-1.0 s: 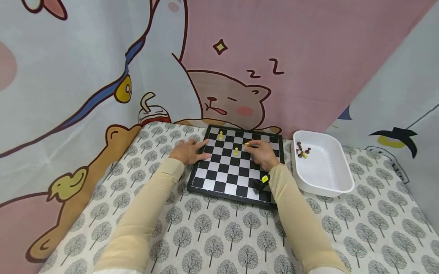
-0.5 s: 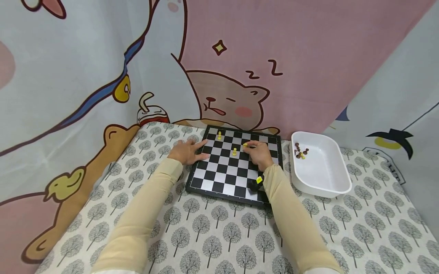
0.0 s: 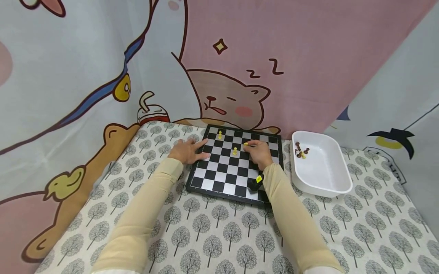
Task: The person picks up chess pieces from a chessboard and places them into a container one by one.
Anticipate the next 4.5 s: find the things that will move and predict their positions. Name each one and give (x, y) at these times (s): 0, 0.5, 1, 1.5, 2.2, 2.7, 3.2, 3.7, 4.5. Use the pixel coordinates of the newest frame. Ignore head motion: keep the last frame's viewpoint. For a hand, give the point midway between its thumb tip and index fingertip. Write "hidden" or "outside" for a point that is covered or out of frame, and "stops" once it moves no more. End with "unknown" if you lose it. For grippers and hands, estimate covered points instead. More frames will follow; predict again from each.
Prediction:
yellow chess pawn: (246, 145) (246, 144) (246, 142) (254, 138) (269, 136) (278, 135) (291, 135) (303, 137) (308, 147)
right hand: (249, 145) (249, 145) (250, 142) (258, 139) (272, 137) (282, 137) (292, 136) (307, 138) (312, 148)

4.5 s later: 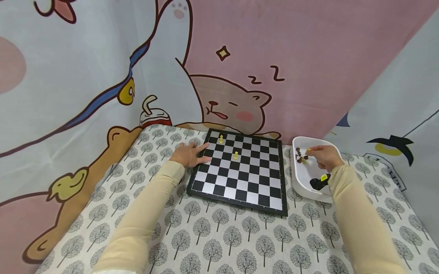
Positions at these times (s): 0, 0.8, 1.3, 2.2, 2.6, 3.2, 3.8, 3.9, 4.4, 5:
right hand: (312, 153) (312, 156) (306, 148) (273, 137) (257, 137) (247, 140) (244, 146) (243, 146) (241, 149) (239, 152)

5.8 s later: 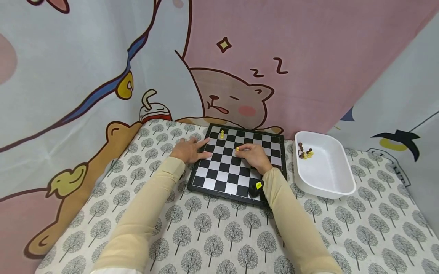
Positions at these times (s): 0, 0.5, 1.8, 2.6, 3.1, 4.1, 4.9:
yellow chess pawn: (237, 150) (238, 149) (257, 137) (278, 132) (293, 132) (312, 140) (311, 145)
right hand: (240, 151) (240, 151) (259, 140) (280, 135) (295, 134) (314, 142) (314, 147)

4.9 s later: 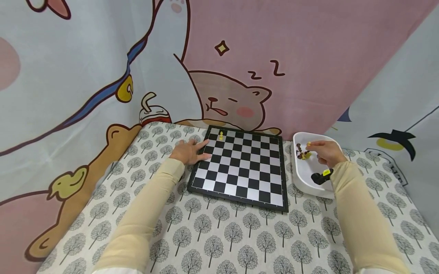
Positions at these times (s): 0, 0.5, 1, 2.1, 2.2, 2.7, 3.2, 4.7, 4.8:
yellow chess pawn: (309, 145) (307, 154) hidden hidden hidden hidden hidden hidden hidden
right hand: (312, 147) (313, 147) (307, 141) (268, 130) (264, 130) (246, 131) (235, 133) (224, 135) (224, 135)

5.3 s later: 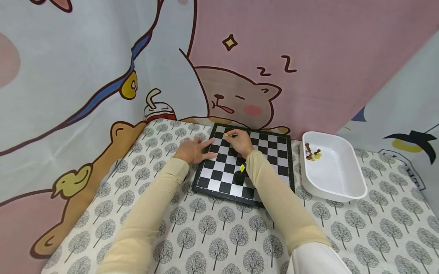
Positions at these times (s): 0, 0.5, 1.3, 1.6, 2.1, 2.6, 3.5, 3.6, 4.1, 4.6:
yellow chess pawn: (226, 135) (227, 134) (264, 122) (281, 122) (305, 123) (324, 130) (328, 139) (326, 141) (323, 149) (321, 152)
right hand: (230, 136) (231, 135) (268, 124) (285, 123) (308, 126) (326, 132) (331, 139) (330, 141) (328, 150) (326, 152)

